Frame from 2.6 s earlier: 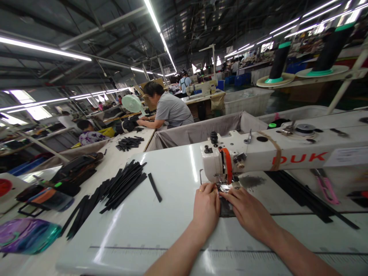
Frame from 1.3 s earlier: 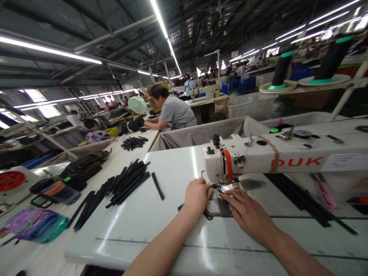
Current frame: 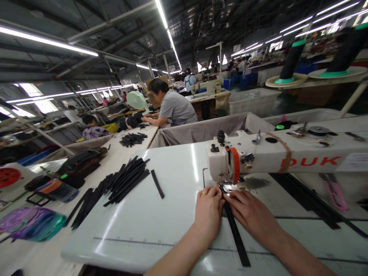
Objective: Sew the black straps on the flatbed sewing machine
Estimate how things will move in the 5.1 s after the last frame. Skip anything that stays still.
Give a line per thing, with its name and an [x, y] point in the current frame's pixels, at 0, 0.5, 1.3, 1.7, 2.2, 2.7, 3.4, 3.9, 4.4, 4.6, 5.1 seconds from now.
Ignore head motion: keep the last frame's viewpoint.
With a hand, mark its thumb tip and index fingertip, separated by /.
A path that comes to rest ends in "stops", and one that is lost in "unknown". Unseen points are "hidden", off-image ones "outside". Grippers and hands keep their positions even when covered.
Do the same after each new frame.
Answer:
black strap: [236, 232] [229, 219] [223, 192] [223, 192] [223, 191] [222, 190] [217, 184] [172, 189] [171, 194] stops
black strap: hidden hidden hidden hidden hidden hidden [303, 194] [291, 194] [288, 201] [261, 244] [236, 240]
left hand: [221, 199]/[225, 195] [219, 196]/[224, 193] [220, 197]/[225, 197] [223, 201]/[227, 202] [223, 198]/[225, 202] [222, 196]/[224, 199] [215, 187]/[220, 183] [182, 195]/[185, 190] [238, 208]/[241, 201] [237, 210]/[232, 196] [218, 198]/[221, 196]
right hand: [231, 204]/[225, 200] [238, 206]/[226, 202] [237, 204]/[225, 202] [239, 204]/[225, 198] [238, 204]/[223, 197] [237, 205]/[223, 196] [271, 180]/[266, 175] [270, 183]/[269, 183] [260, 191]/[259, 191] [244, 216]/[243, 220] [239, 218]/[222, 211]

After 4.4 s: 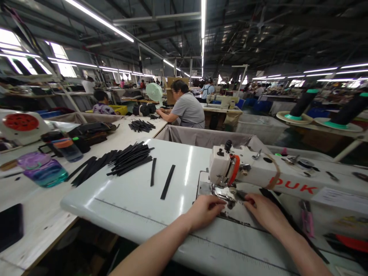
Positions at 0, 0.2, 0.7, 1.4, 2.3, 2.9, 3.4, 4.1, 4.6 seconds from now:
black strap: [267, 219] [236, 241] [215, 234] [212, 230] [214, 227] [213, 202] [213, 193] stops
left hand: [224, 209]/[228, 205] [224, 208]/[222, 199] [208, 198]/[211, 197] [212, 197]/[213, 202] [213, 196]/[214, 201] [211, 195]/[215, 200] [212, 195]/[214, 202] [212, 194]/[215, 200] [204, 195]/[205, 188]
right hand: [246, 203]/[244, 204] [228, 216]/[226, 220] [223, 218]/[210, 208] [223, 215]/[210, 203] [220, 211]/[209, 201] [222, 211]/[214, 213] [222, 206]/[213, 200] stops

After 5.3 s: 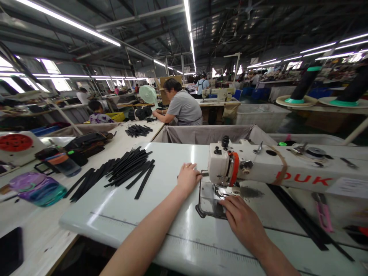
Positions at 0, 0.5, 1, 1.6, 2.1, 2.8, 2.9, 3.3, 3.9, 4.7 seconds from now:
black strap: [198, 175] [218, 216] [219, 218] [219, 206] [217, 197] [216, 192] [216, 192] [216, 191] [216, 192] [208, 184]
left hand: [204, 179]/[205, 181] [215, 206]/[217, 202] [215, 205]/[219, 203] [214, 200]/[219, 199] [214, 198]/[219, 200] [214, 198]/[220, 197] [214, 198]/[220, 195] [214, 198]/[219, 192] [214, 198]/[218, 192] [211, 187]/[216, 190]
right hand: [228, 208]/[219, 204] [223, 214]/[214, 210] [224, 214]/[217, 212] [227, 213]/[216, 209] [231, 213]/[219, 210] [229, 209]/[217, 199] [229, 209]/[217, 199] [229, 209]/[217, 200] [228, 209]/[217, 199] [272, 205]/[268, 202]

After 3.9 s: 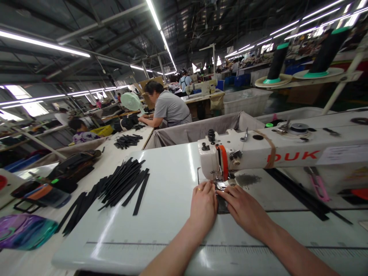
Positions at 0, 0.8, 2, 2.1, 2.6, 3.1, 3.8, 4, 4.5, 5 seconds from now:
black strap: [215, 187] [205, 181] [155, 187] stops
black strap: hidden [293, 192] [219, 222] [221, 223] [224, 221] [222, 218] [217, 196] [216, 191] [215, 185] [215, 185]
left hand: [214, 193]/[217, 186] [209, 182]/[215, 185] [210, 191]/[207, 186] [210, 194]/[208, 187] [214, 194]/[218, 193] [213, 194]/[218, 193] stops
right hand: [229, 201]/[217, 194] [270, 187]/[266, 184] [227, 215]/[210, 210] [228, 214]/[213, 207] [229, 209]/[215, 202] [228, 207]/[216, 202] [231, 208]/[222, 212] [229, 203]/[219, 203] [230, 201]/[217, 193] [230, 201]/[216, 194]

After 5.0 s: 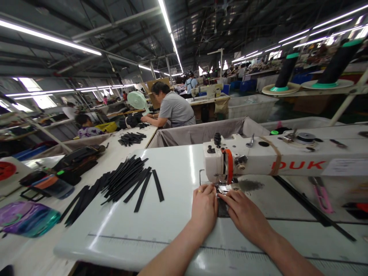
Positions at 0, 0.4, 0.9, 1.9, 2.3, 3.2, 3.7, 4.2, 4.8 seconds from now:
black strap: [217, 189] [217, 189] [191, 178] [226, 231] [226, 229] [220, 203] [216, 191] stops
left hand: [216, 195]/[220, 193] [216, 196]/[220, 197] [206, 179]/[208, 184] [217, 207]/[221, 197] [217, 205]/[220, 195] [214, 200]/[220, 195] [217, 204]/[221, 204] [217, 199]/[221, 201] [216, 199]/[221, 203]
right hand: [231, 205]/[218, 197] [232, 206]/[218, 197] [231, 205]/[219, 196] [227, 210]/[218, 205] [226, 209]/[218, 205] [231, 211]/[225, 218] [233, 208]/[219, 202] stops

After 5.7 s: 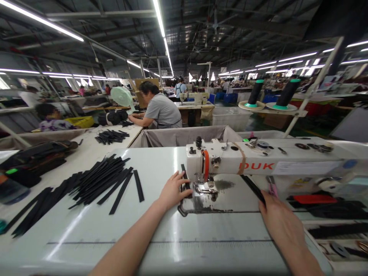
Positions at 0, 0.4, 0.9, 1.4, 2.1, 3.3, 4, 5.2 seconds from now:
black strap: [139, 186] [120, 192] stops
black strap: [186, 179] [130, 196] [132, 193] stops
black strap: [262, 199] [256, 199] [256, 204] [207, 233] [200, 221] [198, 202] [196, 189] [196, 189]
left hand: [190, 191]/[190, 183] [146, 191]/[149, 190] [207, 203]/[204, 214] [199, 202]/[200, 198] [194, 197]/[198, 196] [195, 191]/[200, 193] [195, 192]/[200, 194] [194, 194]/[198, 190]
right hand: [263, 199]/[260, 192] [257, 201]/[259, 202] [271, 217]/[259, 219] [221, 233]/[200, 225] [207, 213]/[194, 205] [208, 206]/[196, 207] [208, 202]/[197, 196] [208, 202]/[198, 196]

